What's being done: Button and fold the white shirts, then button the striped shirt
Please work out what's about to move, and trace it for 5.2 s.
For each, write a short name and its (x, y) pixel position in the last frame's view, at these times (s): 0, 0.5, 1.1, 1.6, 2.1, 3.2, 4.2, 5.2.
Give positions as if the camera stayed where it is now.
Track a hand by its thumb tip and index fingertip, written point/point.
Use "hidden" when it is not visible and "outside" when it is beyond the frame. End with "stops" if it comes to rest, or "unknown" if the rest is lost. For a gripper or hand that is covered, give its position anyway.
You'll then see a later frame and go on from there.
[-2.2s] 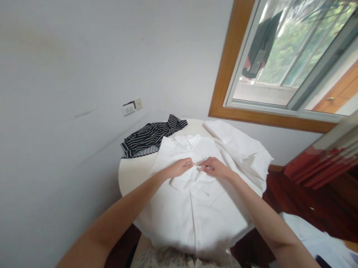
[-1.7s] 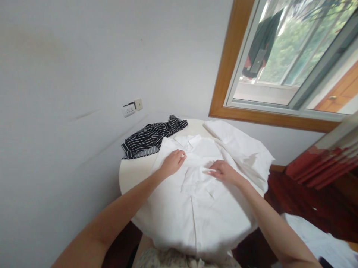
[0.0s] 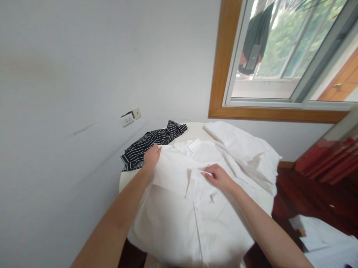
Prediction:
left hand: (160, 148)/(158, 149) (156, 152)/(150, 155) (157, 175)/(148, 176) (147, 177)/(146, 174) (179, 175)/(181, 171) (193, 176)/(192, 165) (176, 200)/(183, 186) (142, 190)/(147, 182)
right hand: (203, 173)/(210, 181) (205, 171)/(209, 178) (205, 169)/(206, 174) (216, 167)/(215, 171) (223, 174)/(218, 175) (238, 190)/(240, 194) (240, 193)/(233, 188) (233, 214)/(222, 207)

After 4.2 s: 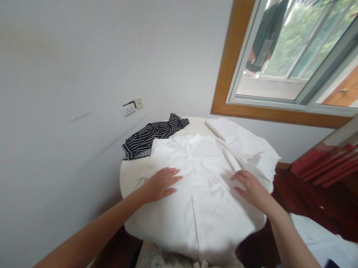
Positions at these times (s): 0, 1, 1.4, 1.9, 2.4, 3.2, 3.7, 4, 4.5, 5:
left hand: (175, 190)/(182, 178) (142, 179)/(147, 172) (138, 179)/(143, 172) (177, 174)/(182, 166) (167, 158)/(165, 149) (191, 160)/(189, 151) (190, 163)/(190, 153) (178, 154)/(175, 145) (170, 151)/(166, 143) (180, 153)/(181, 146)
right hand: (237, 188)/(231, 183) (229, 208)/(219, 200) (228, 215)/(217, 205) (205, 190)/(199, 178) (203, 194)/(198, 179) (202, 194)/(198, 179) (208, 196)/(204, 180) (221, 198)/(221, 181) (227, 195)/(228, 181) (228, 192)/(228, 182)

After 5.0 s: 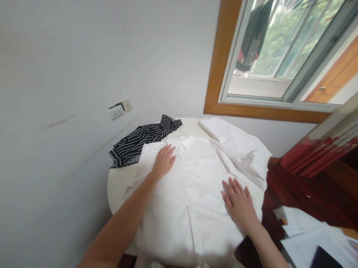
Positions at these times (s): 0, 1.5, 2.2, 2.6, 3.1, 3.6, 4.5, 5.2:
left hand: (174, 157)/(175, 149) (188, 168)/(190, 160) (180, 158)/(183, 155) (189, 169)/(193, 165) (189, 169)/(191, 170) (187, 167)/(189, 168) (181, 165)/(185, 162) (190, 168)/(190, 171)
right hand: (225, 194)/(224, 183) (223, 153)/(221, 153) (192, 165)/(189, 164) (216, 146)/(216, 148) (213, 146)/(215, 147) (215, 144)/(215, 144) (210, 146)/(207, 143) (202, 155)/(203, 147)

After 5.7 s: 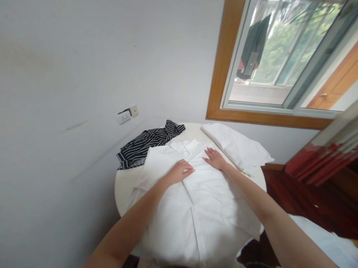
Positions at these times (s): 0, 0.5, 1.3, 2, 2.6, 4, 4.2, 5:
left hand: (193, 171)/(192, 173) (187, 171)/(183, 176) (188, 179)/(189, 179) (157, 191)/(162, 184) (173, 173)/(177, 165) (187, 192)/(190, 175) (190, 179)/(189, 174) (193, 167)/(193, 160)

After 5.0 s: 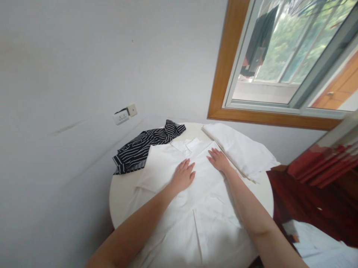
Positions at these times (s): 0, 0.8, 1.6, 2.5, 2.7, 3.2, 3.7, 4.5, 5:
left hand: (194, 172)/(194, 163) (194, 173)/(195, 165) (194, 173)/(195, 164) (194, 173)/(195, 164) (194, 173)/(195, 165) (194, 173)/(195, 164) (194, 173)/(195, 164) (194, 173)/(195, 164) (164, 149)/(161, 145)

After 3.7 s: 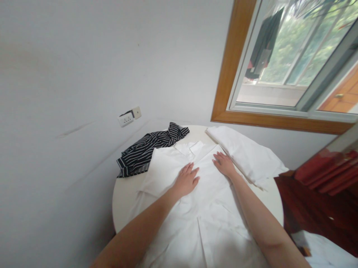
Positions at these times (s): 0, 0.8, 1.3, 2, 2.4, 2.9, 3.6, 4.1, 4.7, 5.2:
white button-up shirt: (197, 211) (197, 211) (197, 212) (196, 210) (194, 203) (191, 196) (192, 197) (193, 204) (195, 208) (195, 208)
left hand: (198, 178)/(199, 169) (198, 177)/(199, 169) (168, 152)/(164, 148) (156, 153)/(154, 155) (154, 141)/(154, 141) (155, 139)/(154, 135) (174, 176)/(176, 166) (184, 199)/(186, 185) (163, 234)/(172, 216) (111, 262)/(133, 248)

